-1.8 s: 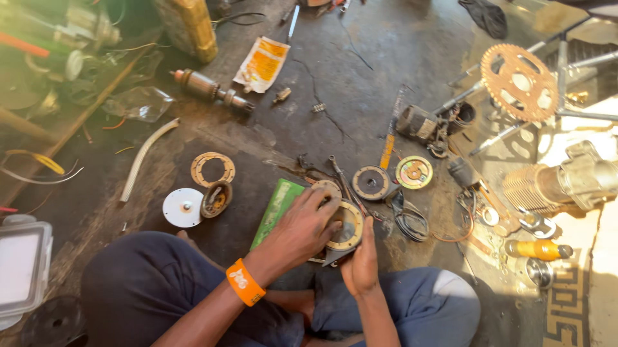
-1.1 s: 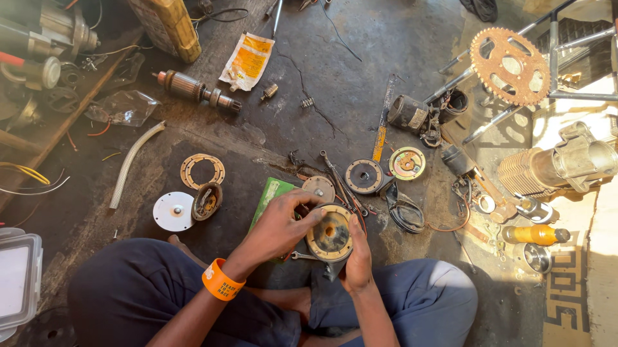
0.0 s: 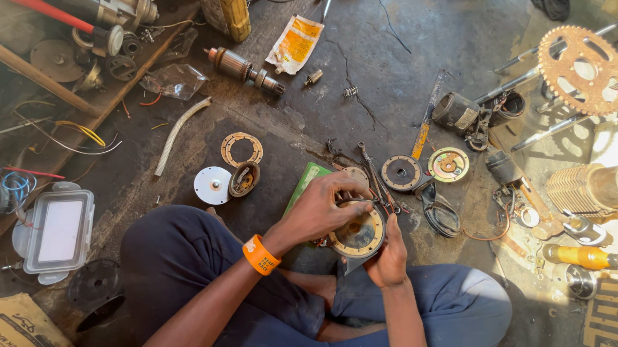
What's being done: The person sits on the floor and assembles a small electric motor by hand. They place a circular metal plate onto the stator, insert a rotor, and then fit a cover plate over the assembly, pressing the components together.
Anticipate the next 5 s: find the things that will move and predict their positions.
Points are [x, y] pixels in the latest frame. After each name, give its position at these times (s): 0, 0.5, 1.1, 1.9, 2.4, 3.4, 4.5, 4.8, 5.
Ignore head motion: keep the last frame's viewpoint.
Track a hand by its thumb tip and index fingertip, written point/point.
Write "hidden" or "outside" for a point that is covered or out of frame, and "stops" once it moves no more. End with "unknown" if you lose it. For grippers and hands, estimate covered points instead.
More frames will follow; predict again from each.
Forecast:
black round cover with tan gasket and bracket: [356, 229] [355, 232] [358, 230] [395, 220] [396, 218] [345, 218] [291, 200] stops
round metal motor housing with yellow coil: [244, 178] [244, 178] [244, 178] [245, 177] [286, 140] [336, 137] [381, 156] [414, 163] [435, 184]
left hand: [369, 208]/[366, 198] [364, 210]/[363, 199] [334, 168]/[334, 160] [246, 171]/[254, 160] [313, 154]/[289, 125] [331, 119]/[347, 124] [387, 143]/[396, 136] [367, 148]/[365, 164] [329, 161]/[313, 167]
right hand: [396, 216]/[360, 204] [378, 222]/[350, 215] [382, 220]/[349, 215] [417, 209]/[381, 193] [424, 210]/[388, 192] [384, 195]/[370, 202] [395, 185]/[401, 148] [446, 194]/[425, 153] [471, 201]/[431, 161]

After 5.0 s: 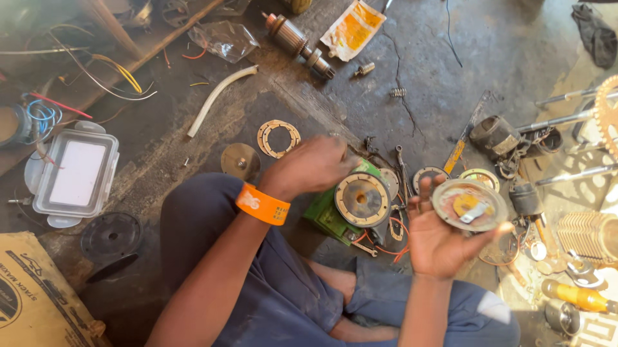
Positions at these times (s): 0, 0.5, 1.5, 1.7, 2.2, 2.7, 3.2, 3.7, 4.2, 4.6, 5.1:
black round cover with tan gasket and bracket: [362, 200] [384, 208] [430, 205] [429, 204] [443, 211] [437, 216] [435, 219] [437, 218] [437, 219] stops
round metal motor housing with yellow coil: [469, 205] [419, 198] [490, 220] [489, 223] [484, 227] [465, 229] [474, 231] [470, 231] [466, 231] [460, 229] [458, 229]
left hand: [365, 159]/[342, 161] [380, 176]/[367, 187] [405, 196]/[415, 192] [406, 205]/[413, 186] [409, 216]/[429, 181] [409, 214]/[430, 188] [411, 211]/[431, 191] [412, 208]/[432, 192] [417, 214]/[432, 196] [423, 217]/[432, 197] [423, 218]/[431, 195]
right hand: [498, 228]/[463, 181] [446, 217]/[428, 184] [530, 238]/[494, 199] [539, 242]/[494, 199] [512, 248]/[489, 205] [462, 245]/[490, 208] [507, 249]/[498, 212] [500, 249]/[491, 216] [499, 245]/[479, 213] [484, 242]/[476, 213] [481, 241]/[474, 211]

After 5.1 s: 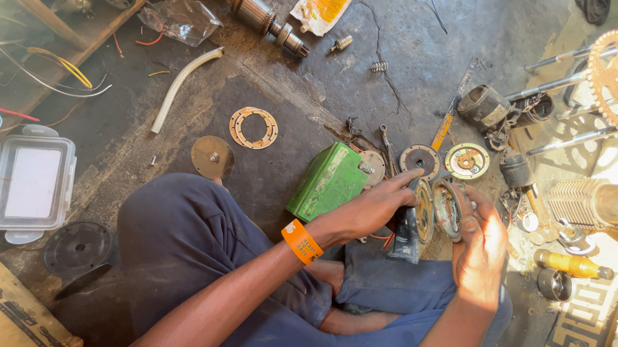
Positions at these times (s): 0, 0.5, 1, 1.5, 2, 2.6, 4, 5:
black round cover with tan gasket and bracket: [421, 212] [418, 210] [418, 211] [421, 209] [417, 210] [389, 201] [345, 180] [345, 180]
round metal motor housing with yellow coil: [449, 210] [441, 209] [445, 205] [449, 205] [442, 209] [411, 199] [470, 208] [354, 121]
thin silver metal disc with center stud: [372, 167] [372, 167] [372, 167] [372, 167] [372, 167] [372, 167] [372, 167] [389, 168]
left hand: [412, 200]/[421, 175] [412, 201]/[419, 175] [425, 201]/[427, 172] [428, 201]/[430, 172] [418, 200]/[429, 187] [392, 188]/[392, 178] [363, 131]/[369, 126] [316, 85]/[356, 90]
right hand: [473, 221]/[465, 189] [431, 216]/[447, 189] [447, 216]/[453, 186] [459, 218]/[458, 185] [459, 220]/[456, 186] [391, 217]/[423, 184] [520, 218]/[481, 186] [402, 173]/[399, 163]

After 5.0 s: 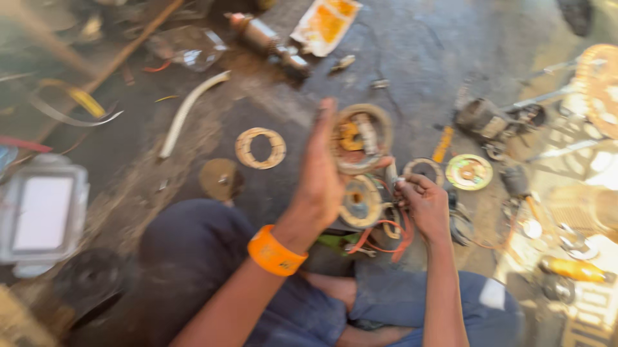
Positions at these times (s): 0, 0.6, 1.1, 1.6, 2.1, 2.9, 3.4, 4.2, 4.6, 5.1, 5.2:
round metal motor housing with yellow coil: [361, 139] [380, 179] [400, 200] [393, 313] hidden hidden hidden hidden hidden [416, 267] [417, 263]
thin silver metal disc with center stud: [391, 179] [462, 218] [493, 235] [469, 265] [451, 256] [421, 250] [420, 253] [420, 253] [420, 253] hidden hidden
tan paper gasket ring: [263, 147] [263, 147] [263, 147] [263, 147] [263, 147] [263, 147] [263, 147] [283, 158] [434, 117] [465, 267] [459, 265]
left hand: [324, 106]/[362, 109] [355, 145]/[393, 156] [389, 180]/[401, 165] [420, 292]/[396, 299] [381, 335]/[364, 319] [398, 320]/[396, 307] [407, 313]/[401, 301] unknown
right hand: [405, 184]/[401, 174] [478, 223]/[466, 199] [511, 238]/[495, 216] [484, 259]/[472, 247] [438, 266]/[444, 248] [416, 244]/[425, 246] [364, 149]/[363, 143] [288, 147]/[293, 145] [407, 131]/[409, 132] [479, 263]/[477, 254] [470, 264]/[468, 253]

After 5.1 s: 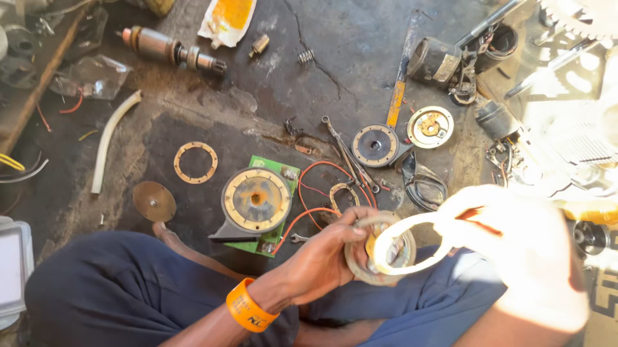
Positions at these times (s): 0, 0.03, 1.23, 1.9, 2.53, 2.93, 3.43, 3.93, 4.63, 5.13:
round metal motor housing with yellow coil: [380, 249] [378, 245] [377, 227] [375, 222] [372, 216] [371, 213] [372, 212] [366, 210] [365, 191] [367, 189]
thin silver metal disc with center stud: hidden hidden hidden hidden hidden hidden hidden hidden [407, 236] [502, 212]
tan paper gasket ring: [412, 244] [407, 243] [354, 227] [328, 222] [325, 216] [325, 213] [327, 211] [320, 208] stops
left hand: [361, 235]/[384, 221] [356, 231]/[382, 215] [356, 238]/[389, 178] [345, 212]/[384, 171] [338, 201]/[376, 164] [338, 207]/[373, 164] [341, 218]/[371, 165] [338, 215]/[362, 163] [337, 201]/[363, 151] [339, 186]/[371, 152]
right hand: [457, 230]/[454, 219] [447, 232]/[444, 221] [421, 206]/[424, 194] [399, 250]/[406, 189] [364, 249]/[361, 176] [362, 244]/[361, 168] [360, 240]/[361, 164] [350, 238]/[351, 162] [399, 225]/[401, 205] [525, 225]/[507, 187]

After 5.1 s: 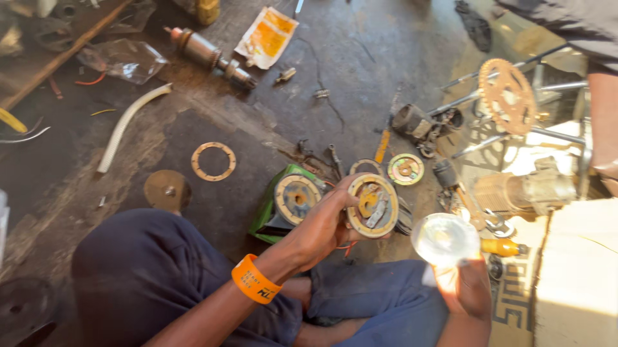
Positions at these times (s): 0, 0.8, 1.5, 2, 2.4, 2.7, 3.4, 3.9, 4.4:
round metal motor housing with yellow coil: [372, 205] [381, 216] [390, 229] [402, 239] [413, 248] [418, 252] stops
thin silver metal disc with center stud: [445, 240] [456, 241] [423, 346] [458, 321] [443, 253] [431, 253] stops
tan paper gasket ring: [372, 205] [381, 216] [391, 229] [403, 239] [415, 248] [420, 250] hidden hidden hidden
left hand: [352, 200]/[375, 178] [366, 205]/[387, 185] [373, 214]/[402, 204] [385, 223]/[413, 210] [397, 232]/[424, 217] [401, 225]/[425, 221] [405, 227]/[425, 223] [419, 261]/[426, 222] [421, 264]/[432, 222]
right hand: [465, 248]/[452, 220] [454, 270]/[468, 234] [419, 332]/[427, 318] [463, 316]/[467, 305] [462, 268]/[461, 247] [449, 267]/[446, 245] [449, 265]/[444, 249] [450, 265]/[445, 250] [454, 267]/[450, 250]

